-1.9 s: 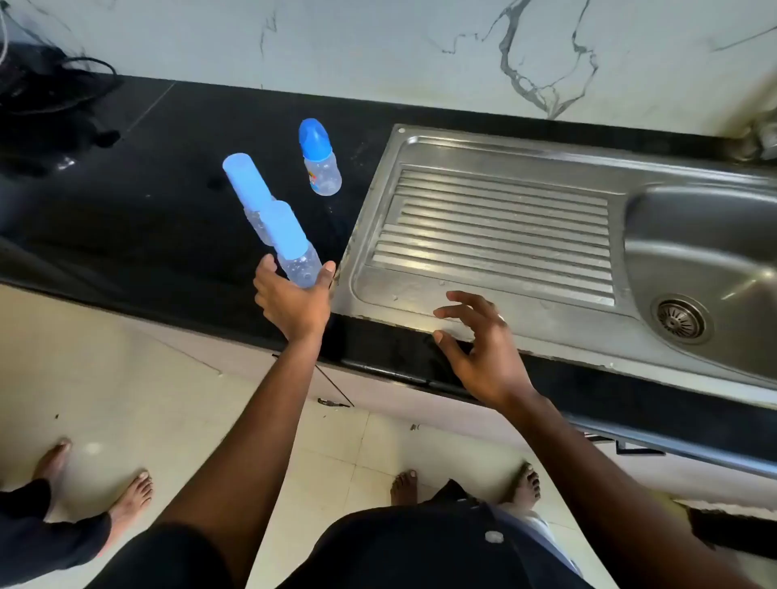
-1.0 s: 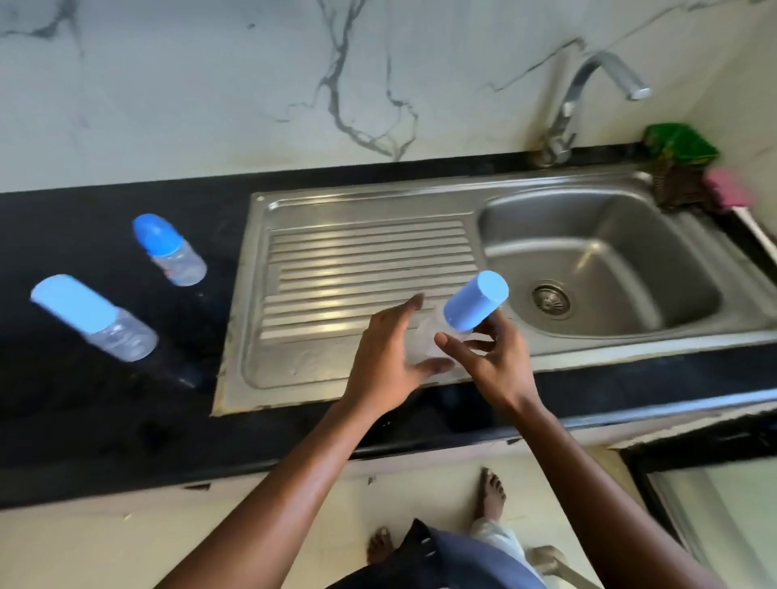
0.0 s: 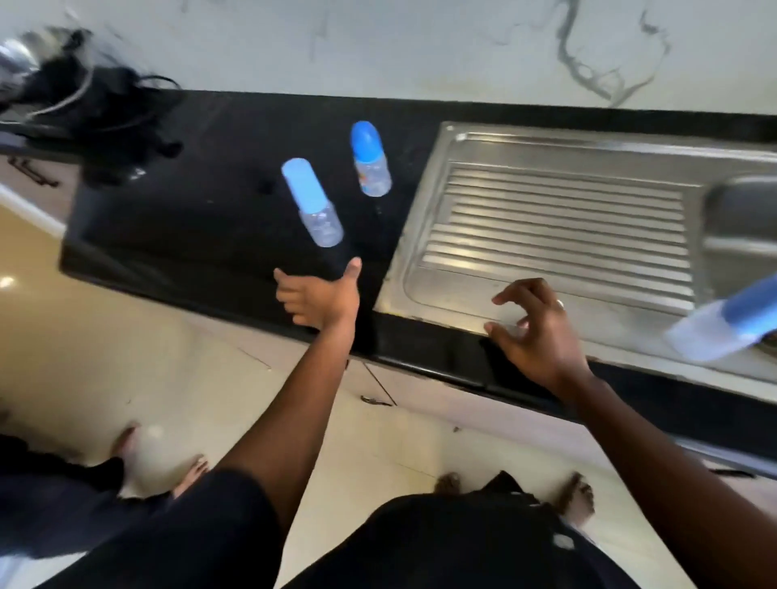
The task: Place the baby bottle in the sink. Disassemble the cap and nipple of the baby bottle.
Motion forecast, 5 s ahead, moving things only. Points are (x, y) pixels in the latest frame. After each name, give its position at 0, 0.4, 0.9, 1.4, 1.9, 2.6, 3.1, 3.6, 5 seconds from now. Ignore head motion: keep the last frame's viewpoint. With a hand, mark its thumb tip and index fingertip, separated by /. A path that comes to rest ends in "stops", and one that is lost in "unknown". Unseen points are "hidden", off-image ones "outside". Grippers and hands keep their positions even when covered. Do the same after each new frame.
small clear printed baby bottle: (373, 174) (373, 174) (373, 174) (373, 174) (373, 174) (427, 127) outside outside outside
tall clear baby bottle: (322, 223) (327, 219) (582, 304) (624, 321) stops
dark blue domed bottle cap: (365, 138) (365, 138) (365, 138) (365, 138) (365, 138) (424, 74) outside outside outside
light blue cylindrical bottle cap: (303, 185) (315, 184) (632, 262) (677, 280) (677, 280) (677, 280) (677, 280) (677, 280) hidden
left hand: (354, 260)/(281, 275) (350, 220)/(319, 212) (581, 341)/(559, 257) (516, 311)/(497, 265) (400, 190)/(341, 181) (449, 99)/(423, 98) outside outside outside
right hand: (489, 326)/(497, 303) (505, 322)/(510, 305) (570, 284)/(585, 281) (604, 308)/(708, 270) (505, 231)/(507, 197) (479, 143)/(492, 115) outside outside outside

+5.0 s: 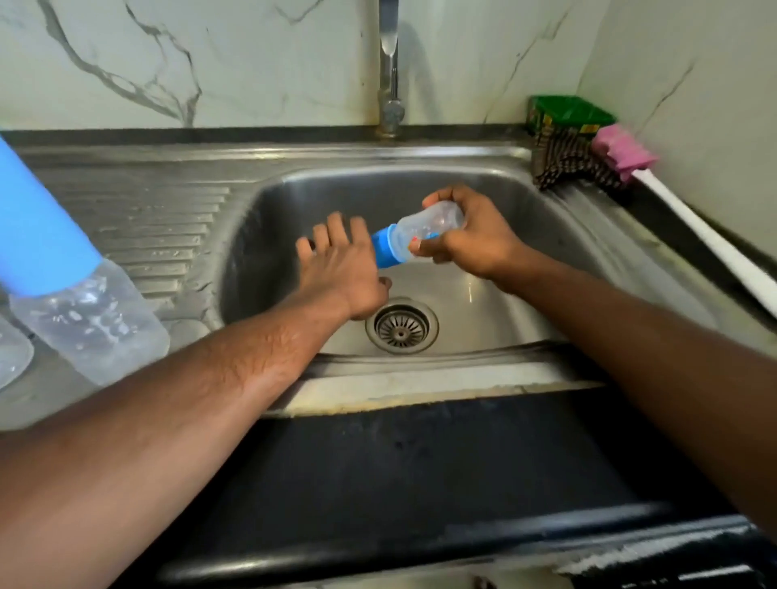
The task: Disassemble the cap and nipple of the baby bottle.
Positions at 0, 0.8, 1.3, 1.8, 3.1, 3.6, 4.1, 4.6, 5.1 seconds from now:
small clear printed baby bottle: (427, 227) (433, 226) (430, 216) (432, 213) (422, 202) (414, 209) (422, 218) (403, 200) (412, 240)
dark blue domed bottle cap: (381, 248) (378, 212) (367, 202) (369, 197) (349, 189) (353, 195) (378, 152) (358, 182) (348, 164)
left hand: (389, 277)/(359, 222) (396, 218)/(381, 190) (378, 196)/(367, 177) (378, 191)/(366, 180) (360, 166)/(351, 186) (356, 162)/(348, 196) (376, 135)/(397, 159) (377, 144)/(366, 183) (397, 127)/(387, 159)
right hand: (412, 246)/(426, 209) (436, 175)/(424, 217) (419, 180)/(412, 204) (432, 169)/(425, 200) (410, 187)/(417, 183) (397, 233)/(421, 190) (402, 169)/(377, 229) (378, 221)/(407, 178) (359, 209)/(366, 227)

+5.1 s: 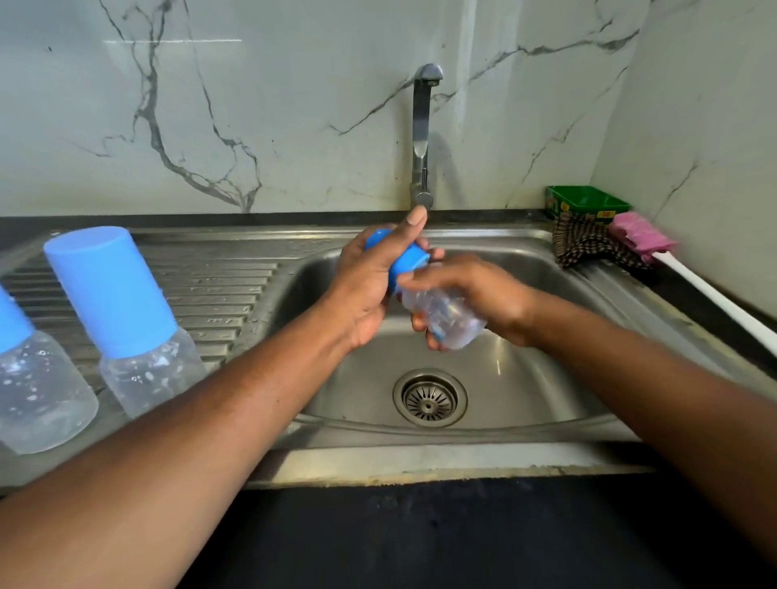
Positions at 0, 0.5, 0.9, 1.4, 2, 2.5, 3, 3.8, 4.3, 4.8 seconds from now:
small clear printed baby bottle: (443, 312) (460, 311) (426, 330) (471, 331) (461, 314) (451, 323) (459, 331) (421, 282) (429, 289) (447, 344)
dark blue domed bottle cap: (391, 249) (411, 254) (383, 344) (439, 278) (372, 348) (360, 359) (385, 399) stops
sky blue screw ring: hidden hidden hidden hidden (437, 311) (424, 316) (442, 283) (400, 257) (397, 260) (402, 284)
clear silicone nipple: hidden hidden hidden hidden (415, 304) (403, 308) (411, 269) (363, 243) (361, 248) (373, 263)
left hand: (431, 217)/(421, 241) (435, 235)/(435, 228) (413, 290)/(402, 335) (439, 234)/(422, 264) (393, 305)/(367, 337) (386, 360)/(356, 350) (436, 279)/(446, 280) (411, 216)/(414, 244) (394, 208)/(410, 243) (412, 238)/(405, 268)
right hand: (396, 284)/(401, 300) (417, 283)/(422, 301) (410, 358)/(406, 315) (422, 321)/(424, 323) (431, 344)/(444, 320) (414, 343)/(426, 325) (411, 307)/(414, 301) (394, 307)/(412, 276) (427, 253)/(410, 280) (441, 365)/(439, 326)

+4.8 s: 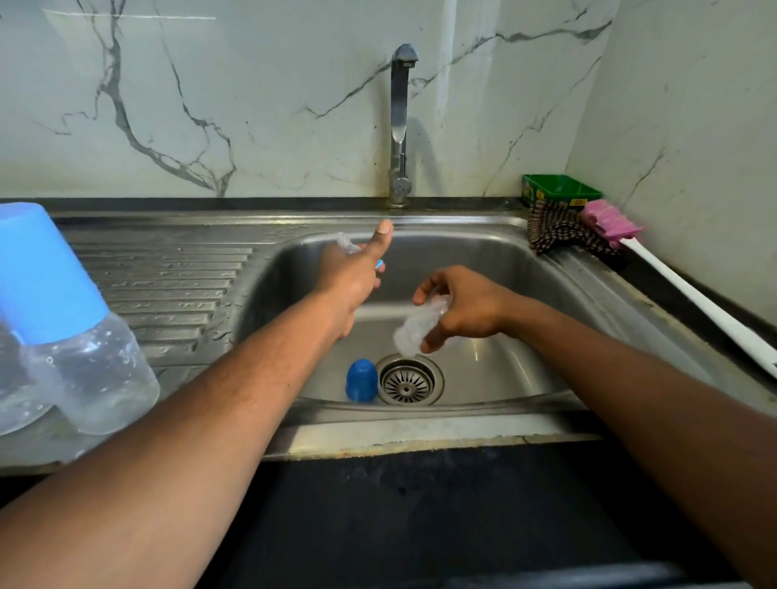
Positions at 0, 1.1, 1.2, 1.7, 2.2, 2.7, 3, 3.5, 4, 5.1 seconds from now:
small clear printed baby bottle: (422, 324) (415, 370) stops
tall clear baby bottle: (92, 374) (92, 374) (92, 374) (92, 374) (92, 374) (92, 374) (92, 374) (304, 301) (424, 271) (436, 303)
light blue cylindrical bottle cap: (44, 273) (44, 273) (44, 273) (44, 273) (44, 273) (44, 273) (44, 273) (260, 218) (382, 247) (343, 337)
sky blue screw ring: (378, 265) (407, 288) (408, 290) (404, 282) (374, 349) (387, 378) stops
clear silicone nipple: (348, 244) (415, 262) (419, 263) (421, 258) (431, 323) hidden hidden hidden (437, 384) (437, 384)
left hand: (388, 219)/(381, 250) (412, 272)/(411, 269) (420, 272)/(414, 271) (417, 278)/(413, 263) (401, 330)/(387, 293) (348, 319)/(345, 188) (3, 403)/outside (290, 228)/(249, 224) (389, 227)/(382, 243) (403, 300)/(419, 260)
right hand: (417, 345)/(415, 308) (411, 260)/(410, 268) (411, 263)/(409, 272) (414, 261)/(417, 276) (422, 324)/(414, 304) (345, 334)/(331, 284) (60, 451)/(140, 290) (264, 321)/(282, 283) (396, 297)/(404, 277) (420, 331)/(419, 318)

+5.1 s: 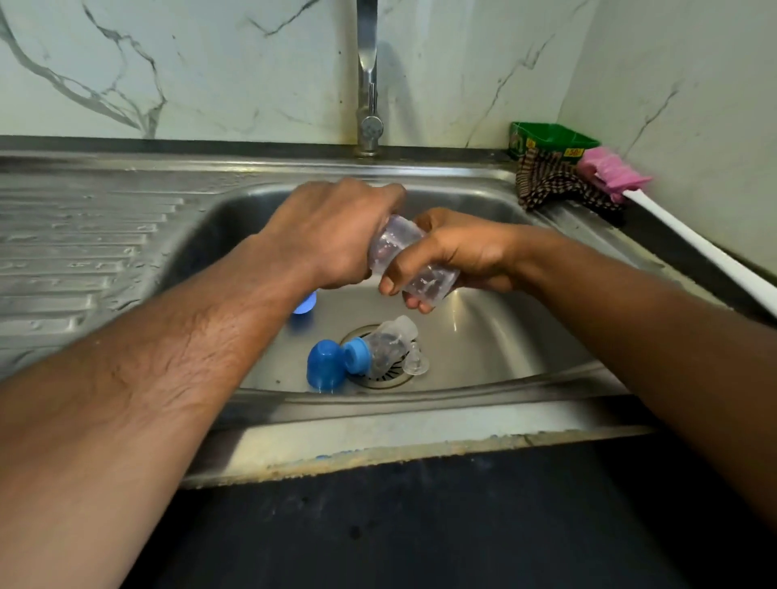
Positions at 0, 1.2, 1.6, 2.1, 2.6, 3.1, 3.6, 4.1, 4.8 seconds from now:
tall clear baby bottle: (412, 260) (416, 232) (395, 206) (400, 259) (436, 345) stops
periwinkle blue screw ring: hidden (371, 187) (370, 184) (354, 211) (349, 202) (373, 149) (392, 187) (382, 213) (357, 317)
clear silicone nipple: hidden (327, 120) (333, 126) (326, 160) (358, 182) (407, 74) (422, 135) (410, 187) (350, 281)
left hand: (371, 260)/(391, 210) (385, 148)/(384, 187) (381, 156)/(377, 171) (372, 186)/(344, 188) (370, 225)/(370, 186) (363, 164)/(366, 120) (385, 155)/(392, 159) (373, 194)/(390, 187) (380, 224)/(381, 165)
right hand: (392, 297)/(390, 281) (382, 191)/(379, 213) (358, 251)/(385, 210) (370, 290)/(397, 255) (377, 190)/(389, 197) (387, 147)/(389, 137) (399, 166)/(394, 164) (406, 202)/(408, 196) (369, 232)/(372, 191)

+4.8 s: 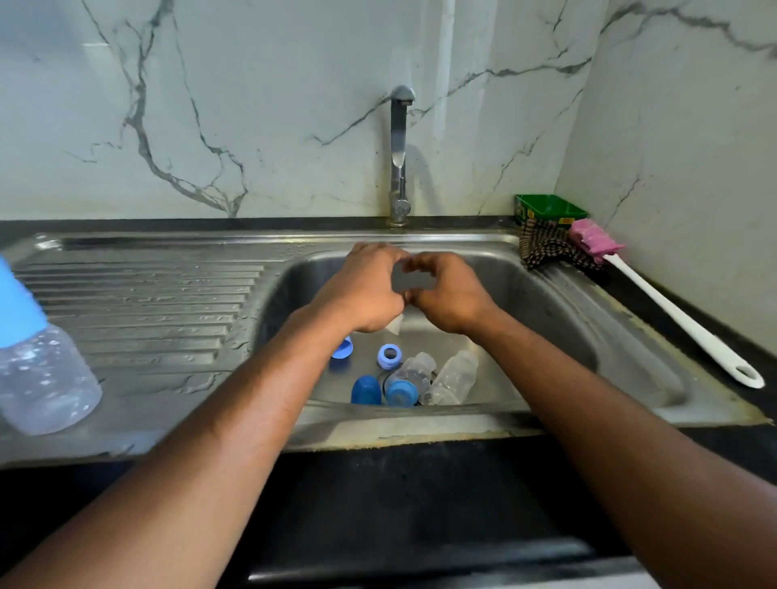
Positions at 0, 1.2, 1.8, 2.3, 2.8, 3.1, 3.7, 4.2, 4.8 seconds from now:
tall clear baby bottle: (44, 380) (284, 272) (374, 294) (365, 279) (349, 319) (363, 318) (349, 309) (331, 322) (338, 352)
light blue cylindrical bottle cap: (17, 306) (265, 186) (411, 285) (419, 276) (411, 283) (427, 302) (412, 298) (427, 281) (440, 342)
left hand: (411, 289)/(412, 248) (302, 235)/(259, 206) (407, 317)/(416, 269) (412, 292)/(400, 271) (398, 296)/(383, 308) (413, 308)/(407, 300) (402, 314)/(395, 293) (379, 297)/(372, 299) (379, 324)/(377, 312)
right hand: (403, 294)/(404, 263) (343, 303)/(337, 283) (409, 232)/(415, 290) (419, 243)/(430, 277) (408, 283)/(403, 264) (403, 283)/(409, 285) (408, 265)/(414, 272) (411, 293)/(417, 264) (436, 366)/(438, 331)

